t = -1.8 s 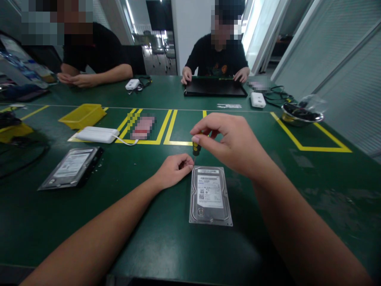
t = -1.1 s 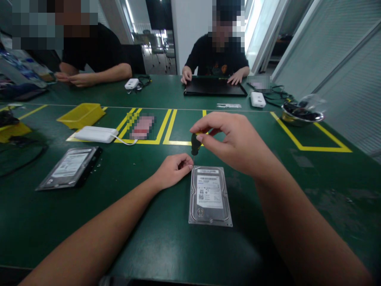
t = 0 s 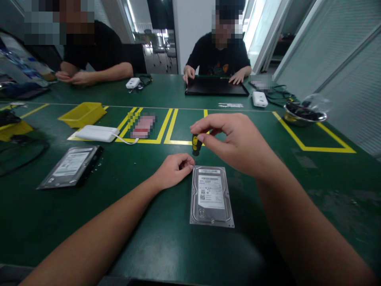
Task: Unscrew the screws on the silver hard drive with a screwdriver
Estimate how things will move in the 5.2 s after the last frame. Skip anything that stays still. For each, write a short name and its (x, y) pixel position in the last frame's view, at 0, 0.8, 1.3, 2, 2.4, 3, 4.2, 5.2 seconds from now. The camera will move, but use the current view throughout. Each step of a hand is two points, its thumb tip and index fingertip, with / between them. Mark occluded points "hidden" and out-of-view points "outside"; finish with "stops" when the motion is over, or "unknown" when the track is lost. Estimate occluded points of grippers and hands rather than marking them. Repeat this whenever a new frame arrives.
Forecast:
right hand: (203, 135)/(192, 134) (202, 135)/(190, 131) (198, 137)/(188, 134) (183, 139)/(197, 135) (194, 135)/(192, 133) (206, 135)/(189, 132) (187, 141)/(196, 136) unknown

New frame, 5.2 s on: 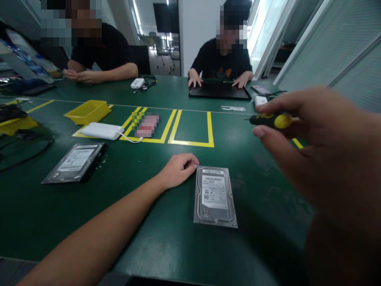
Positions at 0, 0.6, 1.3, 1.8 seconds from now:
left hand: (195, 166)/(198, 167) (196, 166)/(197, 168) (195, 164)/(197, 166) (150, 158)/(151, 158)

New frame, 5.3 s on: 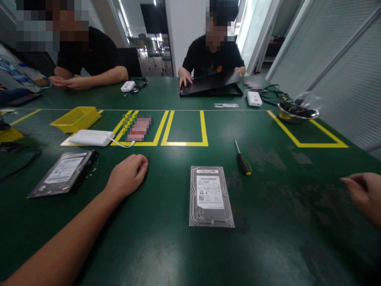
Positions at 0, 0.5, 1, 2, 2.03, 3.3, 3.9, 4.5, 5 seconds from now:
left hand: (147, 165)/(146, 166) (147, 166)/(146, 166) (203, 173)/(203, 173) (202, 170)/(206, 170) (201, 170)/(205, 170) (201, 167)/(207, 166) (205, 173)/(209, 172) (209, 172)/(210, 172) (211, 173)/(212, 174)

